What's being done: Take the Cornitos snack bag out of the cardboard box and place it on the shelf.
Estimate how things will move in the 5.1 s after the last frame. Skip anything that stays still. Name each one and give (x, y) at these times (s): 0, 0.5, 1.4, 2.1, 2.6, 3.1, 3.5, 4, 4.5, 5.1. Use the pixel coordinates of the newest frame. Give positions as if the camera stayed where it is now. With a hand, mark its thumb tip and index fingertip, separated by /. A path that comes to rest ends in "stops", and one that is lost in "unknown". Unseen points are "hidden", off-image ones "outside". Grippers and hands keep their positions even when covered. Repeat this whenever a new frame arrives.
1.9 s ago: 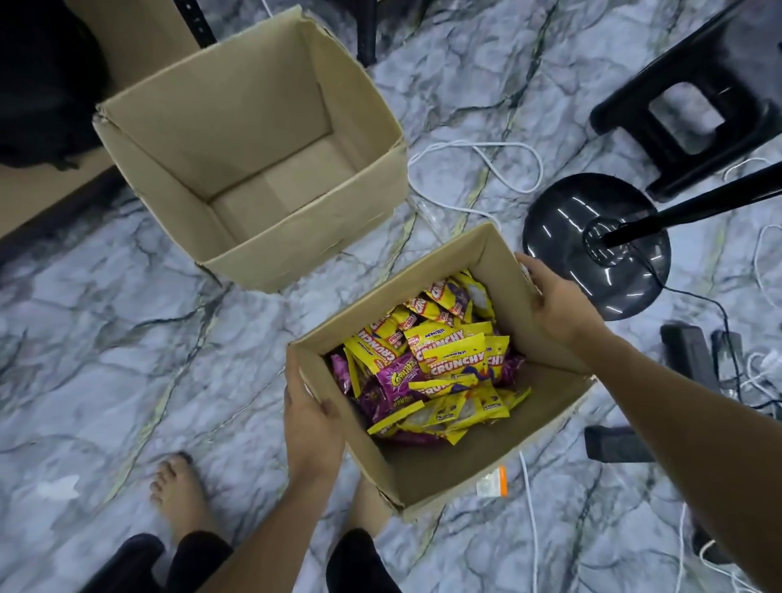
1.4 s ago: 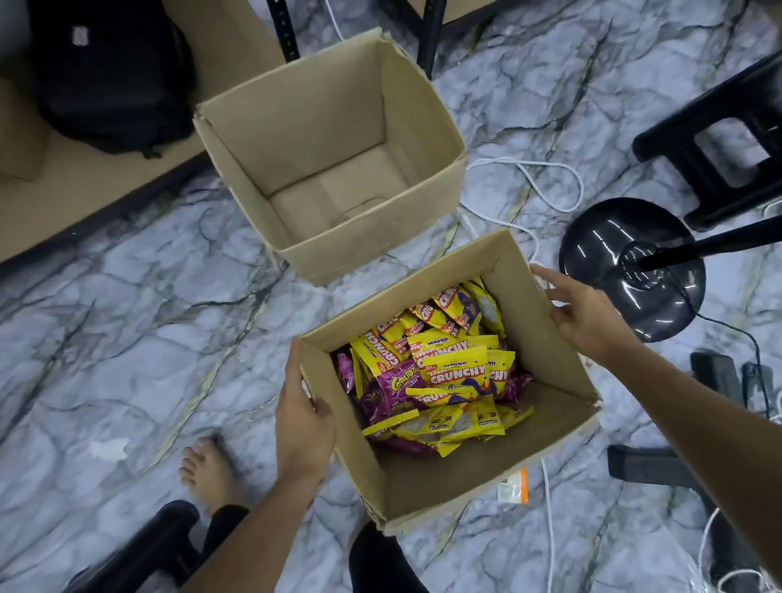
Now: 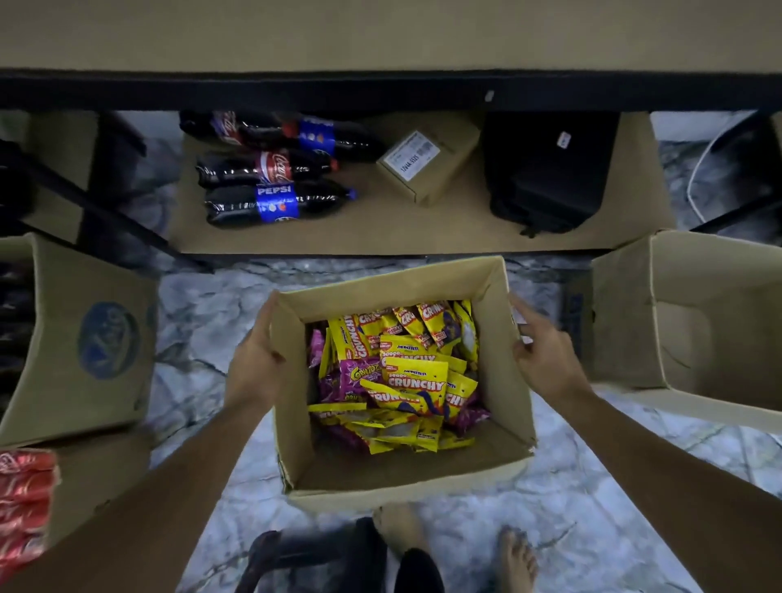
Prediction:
cardboard box of snack bags: (401, 379) (351, 333) (352, 327) (362, 339) stops
pink Cornitos snack bag: (358, 375) (358, 375) (358, 375) hidden hidden hidden hidden hidden (294, 349) (185, 368)
left hand: (281, 358)/(274, 289) (242, 303)/(240, 239) (243, 307)/(250, 265) (330, 318)/(341, 296) (336, 341)/(344, 324) (317, 331)/(324, 316) (315, 334)/(321, 317) (311, 335)/(316, 316) (298, 312)/(306, 309) (221, 301)/(230, 288)
right hand: (521, 341)/(512, 290) (457, 305)/(453, 262) (460, 302)/(456, 256) (375, 311)/(376, 292) (368, 322)/(374, 310) (375, 324)/(362, 305) (395, 332)/(387, 313) (390, 330)/(385, 301) (368, 325)/(360, 302) (301, 344)/(301, 334)

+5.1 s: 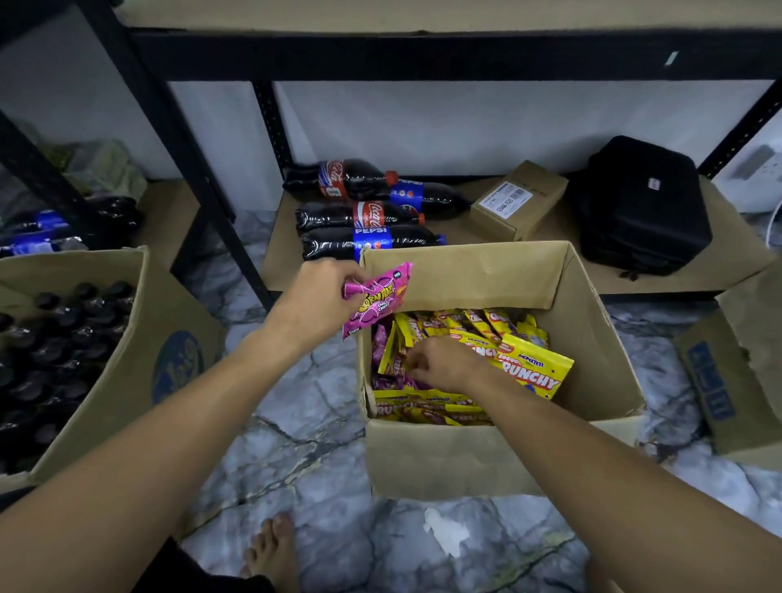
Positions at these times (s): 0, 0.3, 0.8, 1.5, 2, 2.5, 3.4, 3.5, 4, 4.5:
pink Cornitos snack bag: (376, 298) (355, 295) (351, 296) (351, 182) outside outside outside outside outside outside
pink Cornitos snack bag: hidden hidden hidden (485, 207) outside outside outside outside outside outside
left hand: (357, 289)/(366, 277) (334, 288)/(349, 275) (329, 289)/(342, 276) (316, 181)/(332, 156) outside outside outside outside outside outside
right hand: (413, 372)/(410, 364) (410, 378)/(401, 368) (418, 374)/(410, 370) (505, 174)/(497, 154) outside outside outside outside outside outside

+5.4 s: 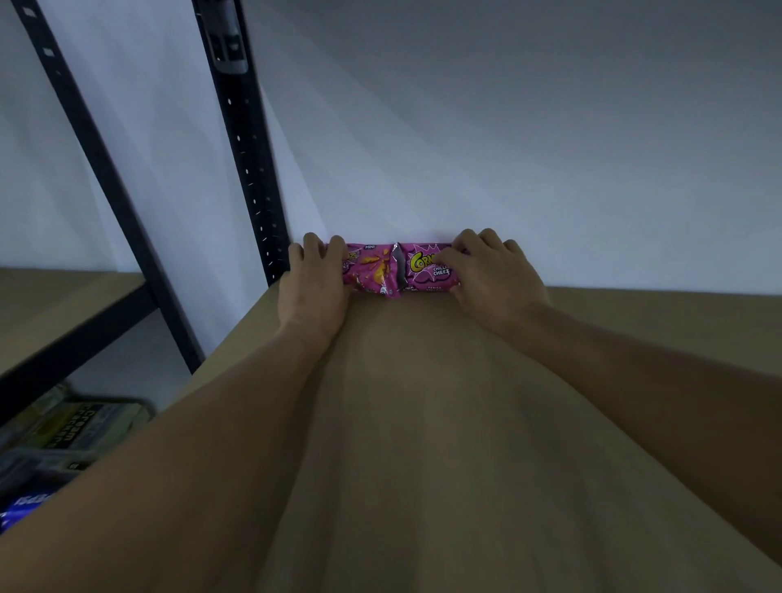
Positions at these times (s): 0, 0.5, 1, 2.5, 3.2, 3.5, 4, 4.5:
left hand: (345, 283)/(336, 254) (387, 328)/(381, 296) outside/(545, 527) outside outside outside outside outside
right hand: (464, 278)/(443, 257) (515, 326)/(493, 293) (736, 571)/(685, 486) outside outside outside outside unknown

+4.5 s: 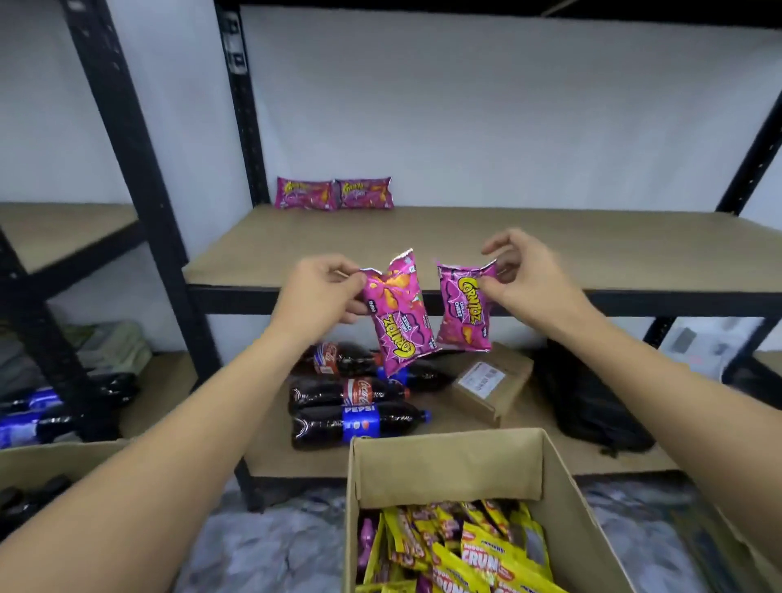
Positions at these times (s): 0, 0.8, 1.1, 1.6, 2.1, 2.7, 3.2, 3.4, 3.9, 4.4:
pink Cornitos snack bag: (398, 313) (353, 250) (354, 253) (358, 260) (362, 260) (324, 219) (304, 189) (307, 187) (311, 191) (312, 196)
pink Cornitos snack bag: (466, 306) (427, 246) (425, 255) (419, 253) (418, 248) (378, 204) (357, 190) (359, 190) (361, 191) (362, 197)
left hand: (360, 278)/(362, 281) (307, 228)/(308, 234) (329, 239)/(335, 231) (341, 255)/(362, 247) (376, 237)/(352, 247) (328, 221)/(324, 208) (289, 199)/(303, 172) (292, 195)/(309, 161) (294, 199)/(302, 172) (312, 202)/(302, 174)
right hand: (481, 284)/(482, 259) (429, 210)/(427, 186) (422, 219)/(420, 210) (420, 252)/(430, 244) (424, 249)/(431, 241) (387, 205)/(385, 192) (378, 194)/(363, 176) (380, 195)/(364, 176) (380, 202)/(366, 184) (367, 201)/(363, 184)

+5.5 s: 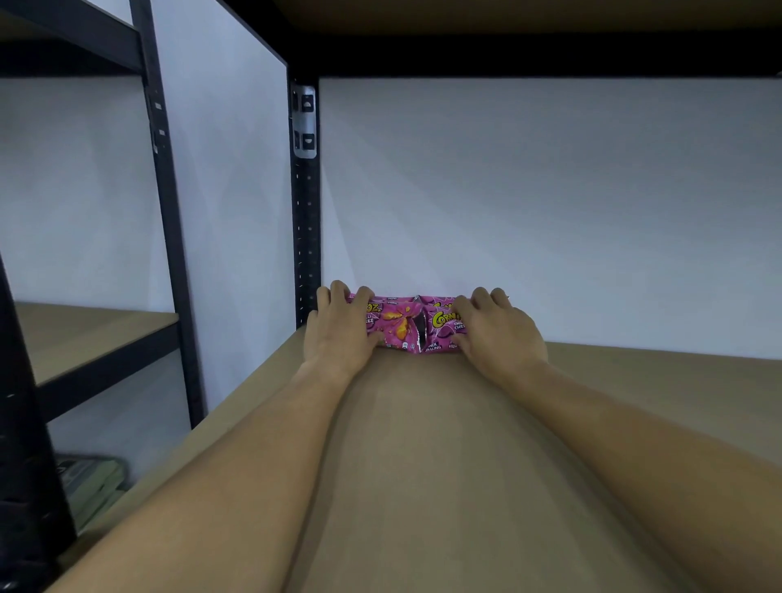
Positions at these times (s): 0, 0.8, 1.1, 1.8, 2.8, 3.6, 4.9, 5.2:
left hand: (382, 328)/(368, 293) (399, 317)/(387, 284) (437, 384)/(427, 343) unknown
right hand: (457, 331)/(461, 304) (475, 337)/(484, 308) (617, 412)/(610, 382) unknown

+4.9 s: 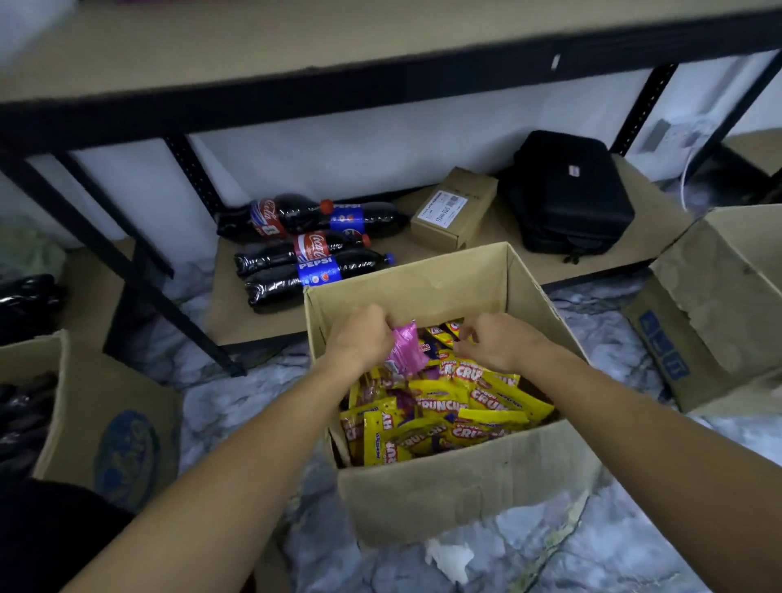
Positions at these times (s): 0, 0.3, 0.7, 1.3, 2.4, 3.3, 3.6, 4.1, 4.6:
pink Cornitos snack bag: (407, 350) (405, 289) (394, 206) outside outside outside outside outside outside
left hand: (389, 330)/(398, 331) (357, 283)/(369, 275) (294, 182)/(299, 182) outside outside (153, 9)/outside (129, 5)/outside outside outside
right hand: (452, 347)/(463, 344) (428, 302)/(431, 262) (431, 190)/(422, 191) outside outside outside outside (217, 0)/outside (218, 3)/outside

